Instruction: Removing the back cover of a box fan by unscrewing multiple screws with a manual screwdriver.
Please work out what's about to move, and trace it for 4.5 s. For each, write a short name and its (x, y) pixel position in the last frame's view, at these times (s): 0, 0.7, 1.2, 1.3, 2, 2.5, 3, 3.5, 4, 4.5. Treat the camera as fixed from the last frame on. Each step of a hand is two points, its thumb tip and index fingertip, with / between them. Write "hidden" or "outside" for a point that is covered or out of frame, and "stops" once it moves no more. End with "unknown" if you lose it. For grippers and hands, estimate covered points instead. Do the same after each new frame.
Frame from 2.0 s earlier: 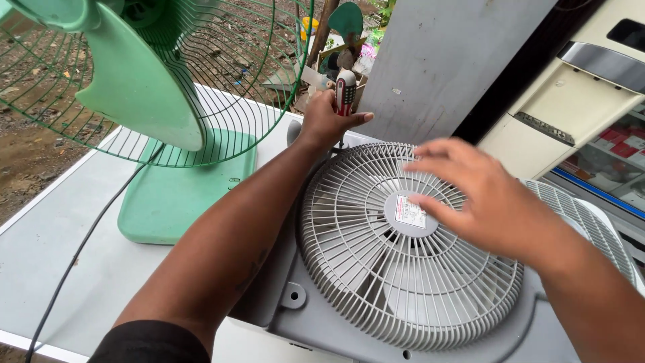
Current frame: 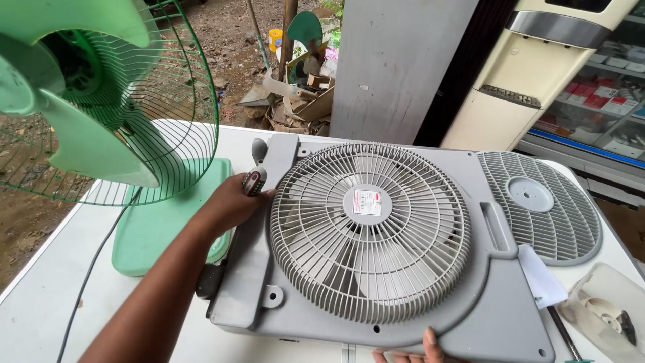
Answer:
gray box fan: (371, 237) (389, 242) (405, 215) (408, 209) (401, 210) (369, 217) (344, 214) (346, 221) (346, 224) (322, 229)
flag-patterned screwdriver: (252, 186) (255, 220) (309, 280) (329, 297) (221, 263) (212, 342) (207, 358) (210, 354) (204, 356) outside
left hand: (275, 192)/(261, 199) (273, 220)/(260, 208) (310, 280)/(302, 260) (328, 292)/(321, 283) (248, 250)/(256, 238) (239, 316)/(244, 304) (239, 321)/(240, 314) (242, 322)/(248, 324) (241, 326)/(240, 336) outside
right hand: (455, 320)/(400, 326) (502, 319)/(478, 299) (551, 219)/(535, 208) (541, 192)/(534, 183) (512, 155)/(497, 158) (440, 135)/(431, 145) (407, 144)/(398, 155) (414, 158)/(398, 167) (505, 311)/(483, 260) (468, 275)/(471, 266)

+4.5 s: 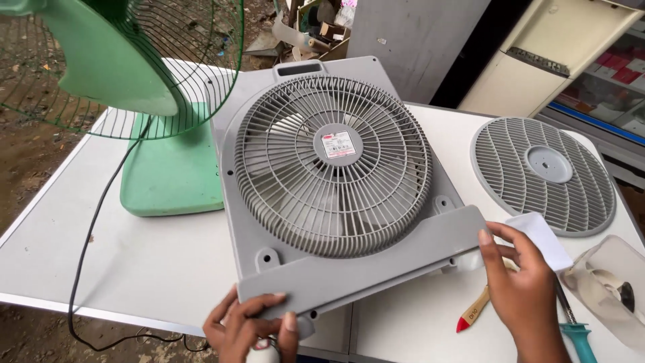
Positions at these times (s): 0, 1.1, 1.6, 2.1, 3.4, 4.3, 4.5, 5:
gray box fan: (338, 182) (335, 178) (351, 160) (358, 161) stops
flag-patterned screwdriver: (264, 353) (305, 313) (336, 278) (371, 222) (381, 190) (384, 192) (387, 191) (388, 197)
left hand: (289, 317)/(286, 335) (325, 285)/(324, 258) (349, 252)/(350, 235) (413, 246)/(383, 196) (384, 209)/(374, 170) (382, 209)/(387, 195) (385, 209)/(380, 202) (401, 213)/(367, 219)
right hand: (484, 236)/(486, 228) (488, 116)/(490, 113) (463, 237)/(470, 200) (415, 285)/(420, 201) (382, 196)/(385, 147) (385, 192)/(375, 165) (374, 181)/(429, 177) (402, 213)/(393, 195)

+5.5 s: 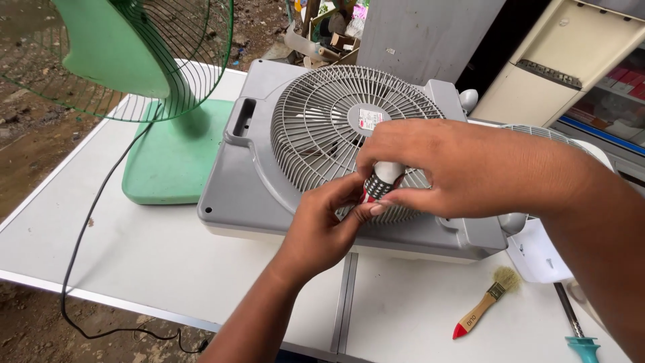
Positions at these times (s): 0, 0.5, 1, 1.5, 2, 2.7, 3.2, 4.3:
flag-patterned screwdriver: (375, 190) (375, 188) (378, 176) (378, 176) (372, 178) (371, 187) (372, 179) (375, 183)
left hand: (378, 204)/(362, 209) (372, 200)/(378, 180) (378, 196)/(370, 169) (386, 198)/(370, 184) (384, 198)/(370, 177) (371, 201)/(358, 196) (383, 210)/(363, 174) (380, 202)/(387, 168)
right hand: (384, 205)/(367, 184) (370, 216)/(348, 159) (364, 182)/(395, 156) (371, 179)/(384, 150) (377, 174)/(394, 144) (363, 209)/(364, 150) (362, 182)/(404, 111) (390, 185)/(383, 143)

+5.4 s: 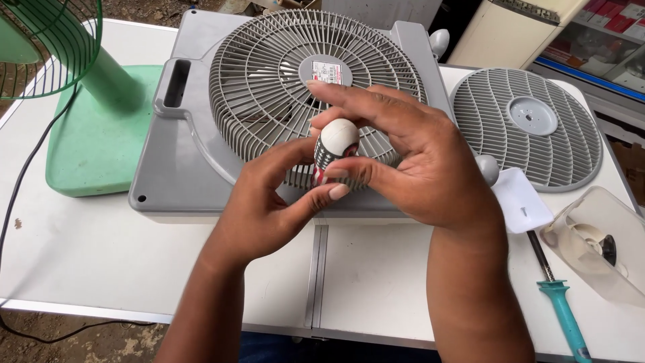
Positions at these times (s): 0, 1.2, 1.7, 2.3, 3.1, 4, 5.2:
flag-patterned screwdriver: (330, 161) (331, 150) (328, 155) (336, 152) (338, 156) (331, 145) (322, 151)
left hand: (343, 188)/(339, 156) (347, 176)/(323, 139) (342, 178)/(342, 141) (342, 173)/(324, 148) (343, 179)/(322, 154) (346, 179)/(330, 156) (335, 175)/(337, 148)
right hand: (324, 167)/(319, 88) (321, 159)/(322, 99) (332, 167)/(330, 79) (335, 175)/(322, 107) (320, 180)/(323, 92) (321, 154)/(330, 63) (334, 158)/(335, 51)

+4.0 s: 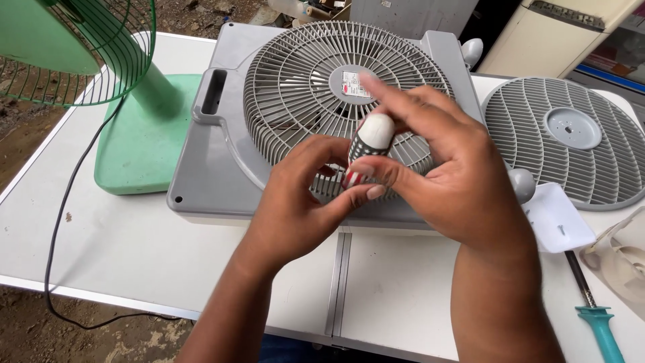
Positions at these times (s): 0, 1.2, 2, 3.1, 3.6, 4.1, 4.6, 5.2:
flag-patterned screwdriver: (364, 156) (355, 163) (354, 156) (355, 148) (352, 151) (352, 149) (359, 150) (330, 116)
left hand: (377, 191)/(361, 167) (367, 186)/(369, 159) (362, 183)/(365, 153) (355, 177)/(362, 149) (361, 183)/(359, 156) (354, 182)/(339, 139) (376, 185)/(356, 149) (357, 139)/(329, 115)
right hand: (354, 165)/(367, 76) (368, 170)/(374, 66) (370, 161)/(364, 76) (357, 160)/(363, 72) (358, 160)/(348, 89) (362, 159)/(366, 79) (348, 156)/(370, 92) (396, 126)/(404, 81)

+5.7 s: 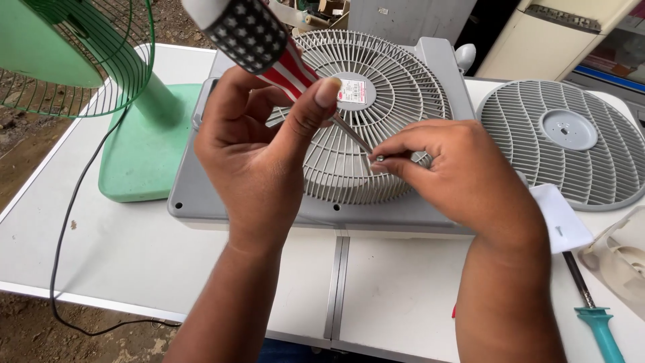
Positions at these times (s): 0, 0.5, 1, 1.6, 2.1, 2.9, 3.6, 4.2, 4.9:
flag-patterned screwdriver: (287, 71) (376, 74) (431, 105) (503, 139) (491, 149) (488, 148) (490, 139) (486, 146) (490, 146)
small metal screw: (379, 158) (528, 217) (528, 217) (528, 217) (528, 217) (528, 217) (528, 217) hidden hidden
left hand: (331, 89)/(295, 100) (393, 92)/(381, 76) (448, 127)/(440, 89) (506, 170)/(503, 139) (491, 176)/(490, 151) (491, 165)/(490, 142) (500, 165)/(493, 122) (487, 169)/(493, 157) (473, 162)/(476, 164)
right hand: (375, 164)/(370, 154) (579, 203)/(554, 207) (561, 144)/(564, 137) (504, 140)/(515, 88) (494, 156)/(500, 101) (468, 130)/(524, 127) (486, 143)/(489, 112) (496, 156)/(498, 101) (489, 148)/(494, 111)

